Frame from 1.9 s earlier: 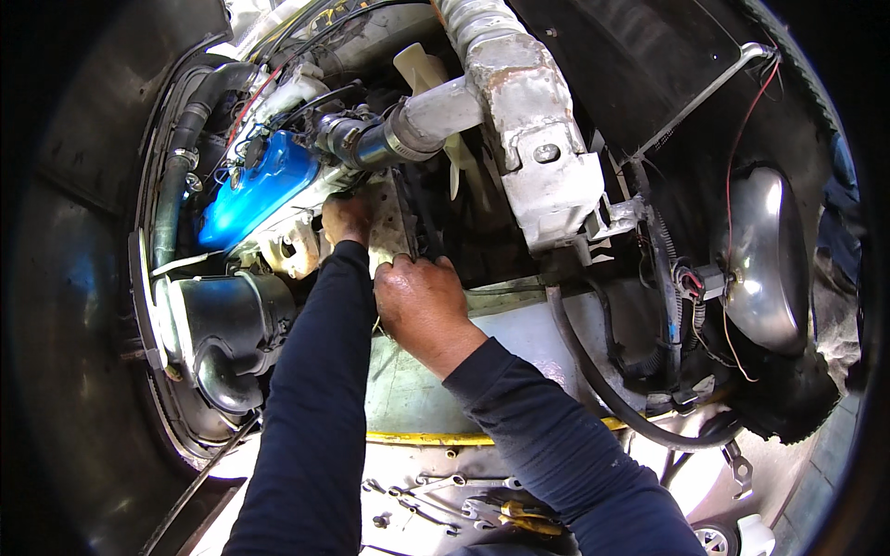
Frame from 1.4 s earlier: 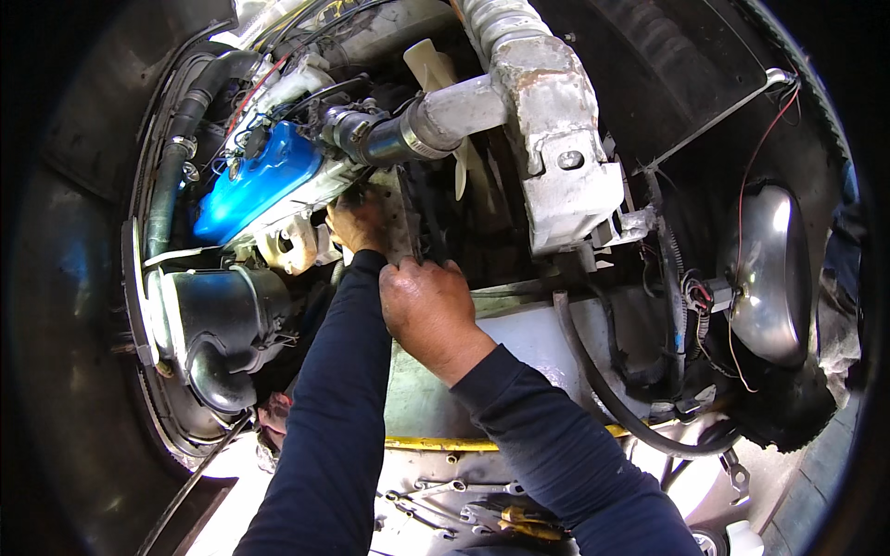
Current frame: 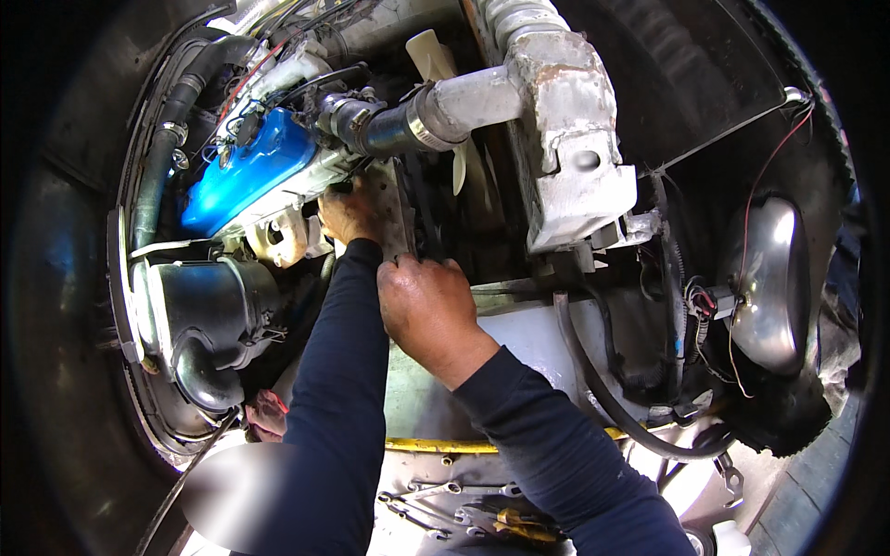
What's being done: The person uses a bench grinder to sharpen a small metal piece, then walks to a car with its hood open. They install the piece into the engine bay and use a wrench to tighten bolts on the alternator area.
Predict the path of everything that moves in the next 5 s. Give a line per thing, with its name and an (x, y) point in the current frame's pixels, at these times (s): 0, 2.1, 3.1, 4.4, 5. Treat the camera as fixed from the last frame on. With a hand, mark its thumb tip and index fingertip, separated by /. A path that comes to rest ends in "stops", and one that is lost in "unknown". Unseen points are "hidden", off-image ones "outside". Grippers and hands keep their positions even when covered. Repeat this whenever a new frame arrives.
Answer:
red and grey rag: (267, 414) (267, 414) (271, 445) stops
left hand: (363, 178)/(345, 182) (312, 200)/(305, 194) (309, 465)/(295, 449) (392, 262)/(379, 272) (422, 263)/(413, 267)
right hand: (396, 287)/(396, 285) (405, 288)/(405, 287) (408, 271)/(412, 256) (448, 273)/(453, 267) (457, 267)/(464, 260)

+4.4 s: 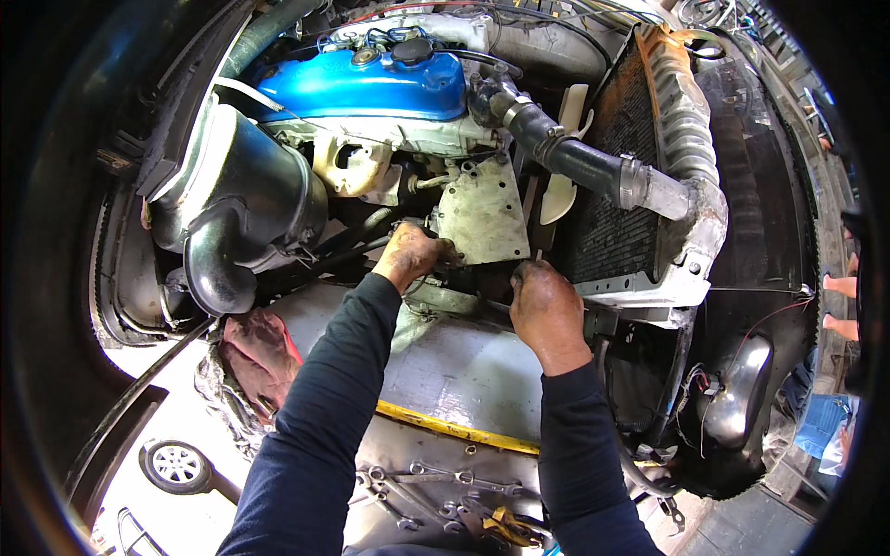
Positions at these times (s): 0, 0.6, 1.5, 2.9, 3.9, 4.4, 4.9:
left hand: (454, 248)/(428, 249) (486, 263)/(468, 262) (386, 263)/(380, 263) (382, 244)/(374, 223) (382, 241)/(371, 217) (377, 239)/(369, 214) (374, 234)/(365, 211)
right hand: (517, 284)/(520, 281) (527, 283)/(533, 280) (442, 203)/(450, 200) (456, 227)/(453, 223) stops

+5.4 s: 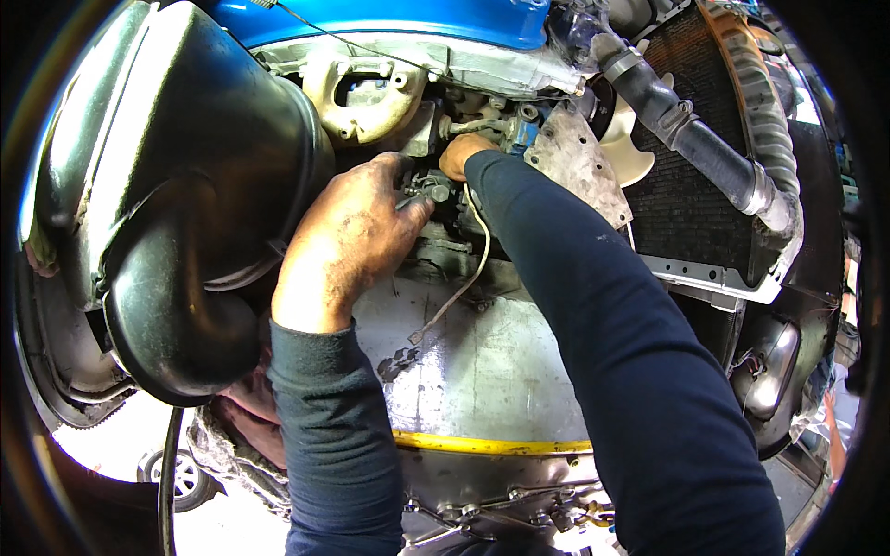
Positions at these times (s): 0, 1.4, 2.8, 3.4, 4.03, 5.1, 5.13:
left hand: (423, 201)/(396, 167) (413, 192)/(385, 146) (409, 184)/(380, 131) (412, 190)/(381, 129) (406, 184)/(377, 129) (396, 151)/(360, 93) (396, 149)/(363, 92)
right hand: (472, 174)/(465, 170) (457, 168)/(461, 162) stops

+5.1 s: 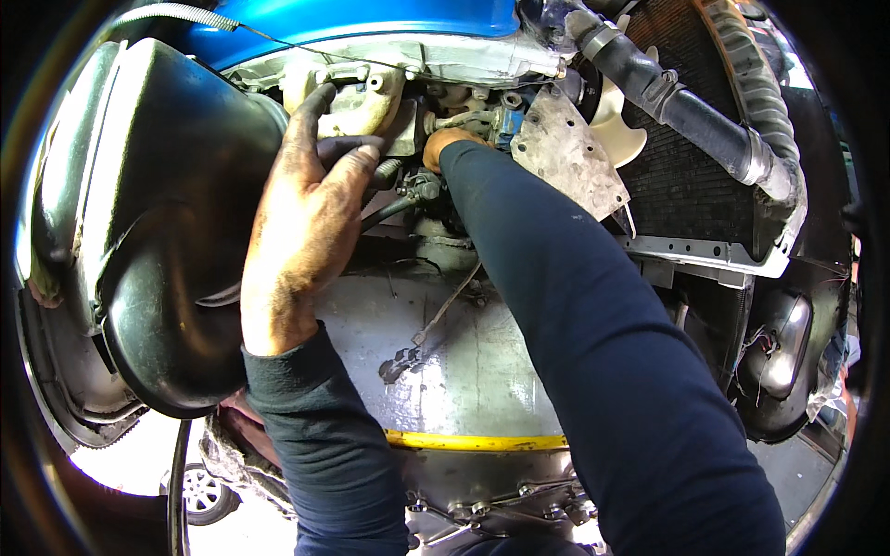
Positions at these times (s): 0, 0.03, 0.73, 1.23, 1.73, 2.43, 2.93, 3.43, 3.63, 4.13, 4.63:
left hand: (373, 148)/(335, 95) (372, 146)/(337, 95) (354, 131)/(317, 92) (362, 130)/(316, 90) (369, 135)/(319, 91) (373, 137)/(318, 89) (374, 140)/(319, 91) (375, 141)/(322, 91) (377, 138)/(320, 89) (381, 141)/(323, 94) (381, 143)/(326, 99)

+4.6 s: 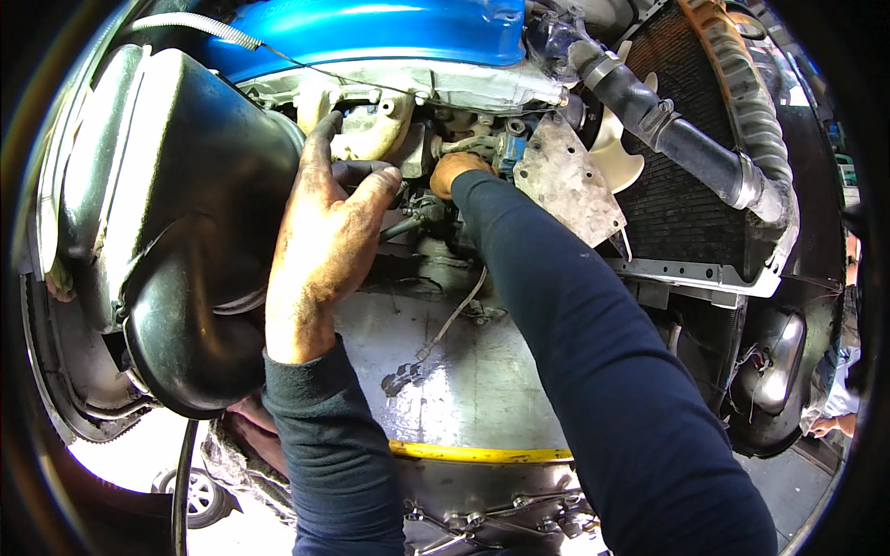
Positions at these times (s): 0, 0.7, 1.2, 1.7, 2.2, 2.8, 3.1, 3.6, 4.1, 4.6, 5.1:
cream wire with black connector: (473, 292) (480, 231) (437, 184) (419, 181) (438, 168) (435, 170) (437, 171) (442, 176) (442, 190) (445, 192) hidden
left hand: (391, 173)/(340, 126) (501, 283)/(458, 272) (433, 202)/(418, 202) (411, 209)/(408, 204) (434, 208)/(438, 182) (424, 207)/(421, 209) (421, 205)/(419, 206) (424, 224)/(422, 220) (425, 219)/(423, 221) (423, 206)/(418, 207) (414, 203)/(411, 207)
right hand: (457, 187)/(456, 184) (543, 304)/(543, 280) (548, 308)/(551, 283) (542, 319)/(542, 296) (542, 319)/(539, 292) (459, 204)/(465, 176) (452, 200)/(465, 177) (454, 187)/(465, 183) (449, 159)/(464, 175) (444, 173)/(461, 176) (447, 179)/(461, 177)

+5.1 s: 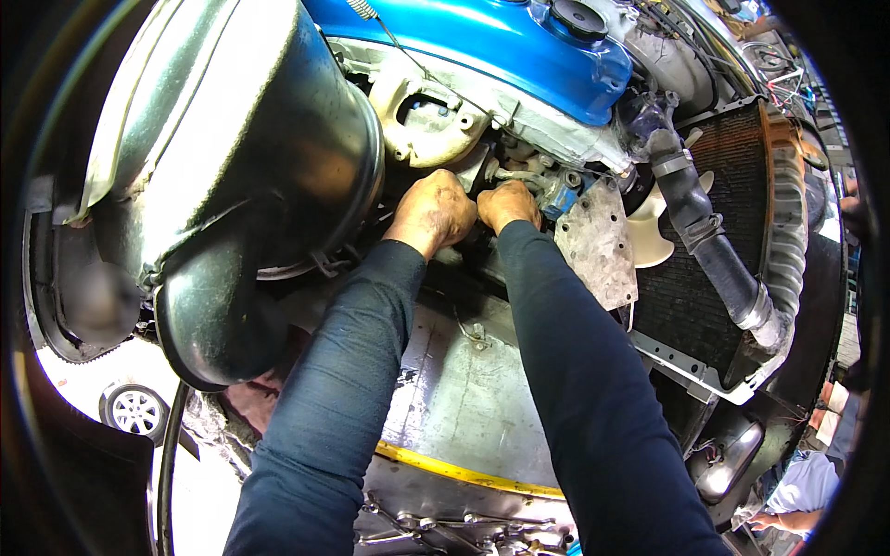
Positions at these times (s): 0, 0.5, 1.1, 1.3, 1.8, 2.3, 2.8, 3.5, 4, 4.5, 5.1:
cream wire with black connector: hidden hidden (469, 211) (480, 210) (482, 202) (479, 197) (486, 199) hidden hidden hidden hidden
small silver wrench: hidden hidden hidden hidden hidden hidden hidden hidden (393, 543) (400, 539) (410, 533)
left hand: (451, 212)/(446, 214) (454, 211)/(449, 216) (450, 214)/(441, 213) (446, 218)/(441, 216) (452, 212)/(450, 201) (453, 218)/(454, 209) (466, 214)/(465, 212) (464, 207)/(455, 207) (459, 181)/(450, 179) (455, 193)/(446, 191) (454, 214)/(452, 211)
right hand: (488, 198)/(499, 199) (486, 195)/(497, 199) (485, 206)/(499, 194) (469, 314)/(477, 281) (511, 334)/(517, 309) (512, 341)/(520, 314) (515, 346)/(522, 319) (512, 350)/(519, 321) outside/(418, 555) (389, 545)/(393, 536) (461, 535)/(455, 522)

